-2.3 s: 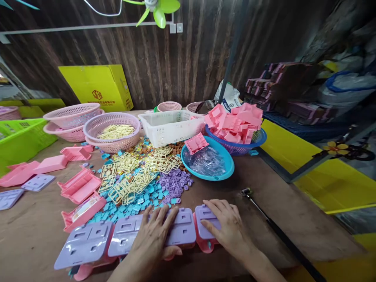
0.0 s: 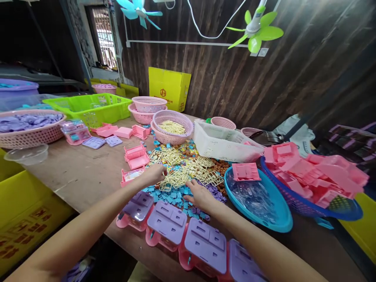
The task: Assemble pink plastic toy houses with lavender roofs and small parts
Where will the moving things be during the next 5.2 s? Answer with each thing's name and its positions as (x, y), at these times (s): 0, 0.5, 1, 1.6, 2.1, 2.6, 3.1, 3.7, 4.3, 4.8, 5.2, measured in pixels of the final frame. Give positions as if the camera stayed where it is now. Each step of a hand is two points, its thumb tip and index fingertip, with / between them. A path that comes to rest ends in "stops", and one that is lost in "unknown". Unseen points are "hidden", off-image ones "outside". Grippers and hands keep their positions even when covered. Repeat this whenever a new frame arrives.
pink toy house with lavender roof: (247, 265) (247, 265) (255, 281) (257, 260) (258, 259) (258, 256) (258, 254) (262, 257) (260, 254) (255, 252) (257, 258)
small blue plastic part: hidden (203, 203) outside (265, 275) (256, 261) (253, 256) (252, 257) (255, 259) (253, 255) (248, 251) (249, 256)
left hand: (163, 176)/(167, 177) (200, 210)/(208, 190) outside/(253, 252) (261, 255)/(252, 234) (255, 252)/(246, 229) (252, 245)/(251, 232) (251, 247)/(250, 231) (252, 248)/(248, 231) (252, 245)/(248, 230) (253, 263)/(245, 230) (254, 269)/(249, 229)
right hand: (187, 198)/(184, 189) (207, 201)/(203, 204) outside (264, 279)/(268, 267) (253, 268)/(258, 255) (254, 269)/(253, 259) (252, 270)/(253, 262) (251, 270)/(256, 266) (251, 266)/(254, 262) (261, 263)/(272, 246) (258, 265)/(270, 246)

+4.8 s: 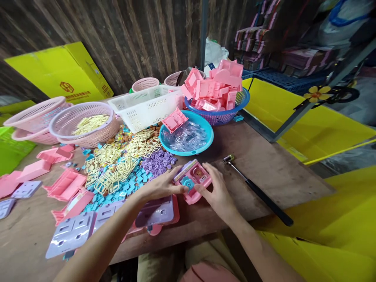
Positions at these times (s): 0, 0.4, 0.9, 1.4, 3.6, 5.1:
pink toy house with lavender roof: (193, 179) (196, 182) (199, 184) (202, 185) (191, 179) (191, 179)
small blue plastic part: (187, 183) (190, 185) (193, 191) (196, 197) hidden hidden
left hand: (189, 190)/(186, 168) (192, 193)/(188, 166) (196, 203)/(192, 165) (200, 212)/(196, 169) (135, 167)/(131, 150) (94, 154)/(92, 152)
right hand: (195, 184)/(200, 166) (195, 186)/(201, 166) (200, 191)/(206, 168) (201, 197)/(212, 176) (186, 145)/(187, 138) (109, 140)/(110, 137)

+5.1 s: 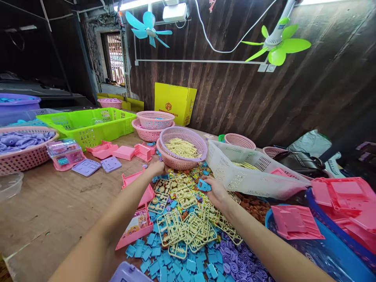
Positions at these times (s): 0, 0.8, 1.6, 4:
white rectangular plastic basket: (253, 172) (253, 172) (256, 173) (247, 165)
left hand: (167, 171)/(165, 168) (175, 189)/(176, 191) (177, 197)/(179, 198) (237, 180)/(238, 174)
right hand: (201, 180)/(203, 178) (203, 201)/(205, 206) (234, 194)/(230, 179) (265, 163)/(266, 166)

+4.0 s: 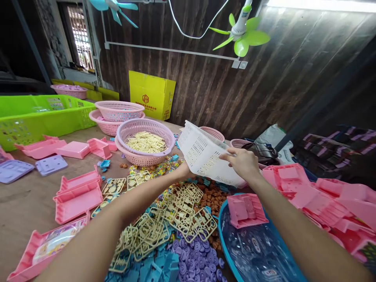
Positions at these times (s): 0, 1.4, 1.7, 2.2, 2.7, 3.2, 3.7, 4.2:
white rectangular plastic basket: (209, 157) (213, 170) stops
left hand: (200, 173)/(202, 167) outside outside outside outside outside unknown
right hand: (222, 154)/(223, 157) (173, 280)/(172, 264) outside unknown

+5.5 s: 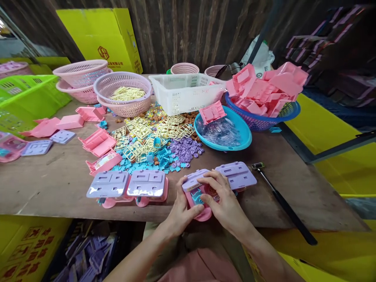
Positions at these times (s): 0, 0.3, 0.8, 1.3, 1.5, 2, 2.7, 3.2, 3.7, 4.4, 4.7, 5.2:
pink toy house with lavender roof: (199, 191) (200, 193) (202, 194) (198, 192) (202, 197) (200, 194) (205, 187) stops
pink toy house with lavender roof: (147, 187) (147, 187) (147, 187) (147, 187) (147, 187) (147, 187) (147, 187) (147, 187) (148, 189) (160, 196) (158, 195) (159, 188)
small blue plastic part: (197, 198) (199, 199) (200, 202) (197, 202) (203, 211) (200, 207) (198, 204) stops
small blue plastic part: hidden hidden hidden hidden hidden hidden (158, 159) (143, 186) (161, 183) (166, 207) (151, 204) (156, 197)
left hand: (203, 205)/(188, 177) (206, 207)/(191, 179) (207, 212)/(192, 182) (208, 216)/(193, 185) (210, 223)/(194, 187) (206, 217)/(192, 184) (188, 221)/(184, 195) (136, 188)/(142, 183) (134, 197)/(147, 177) (152, 198)/(148, 182) (144, 195)/(146, 184) (149, 195)/(146, 182)
right hand: (203, 192)/(197, 182) (203, 194)/(199, 186) (203, 198)/(201, 190) (206, 200)/(203, 195) (204, 205)/(203, 196) (200, 202)/(201, 194) (170, 164)/(162, 168) (139, 179)/(147, 182) (156, 190)/(158, 174) (163, 214)/(171, 201) (152, 209)/(155, 202) (155, 201)/(154, 194)

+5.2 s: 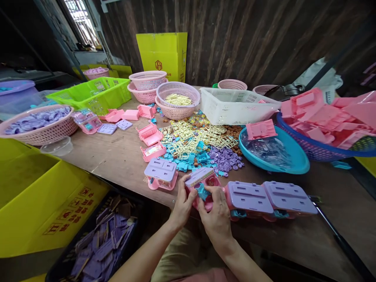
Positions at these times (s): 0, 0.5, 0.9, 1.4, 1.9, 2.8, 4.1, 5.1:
small blue plastic part: (202, 192) (199, 187) (197, 184) (196, 185) (198, 188) (198, 187) (198, 200) (198, 200)
small blue plastic part: hidden hidden hidden hidden hidden hidden (178, 167) (158, 182)
left hand: (194, 188)/(190, 177) (189, 181)/(188, 174) (194, 185)/(183, 171) (196, 187)/(188, 172) (201, 189)/(188, 169) (200, 192)/(191, 173) (173, 162)/(173, 167) (152, 181)/(152, 169)
right hand: (201, 195)/(201, 189) (197, 192)/(200, 189) (199, 191)/(197, 190) (201, 181)/(203, 167) (199, 183)/(200, 174) (203, 182)/(206, 184) (178, 172)/(175, 164) (156, 186)/(159, 180)

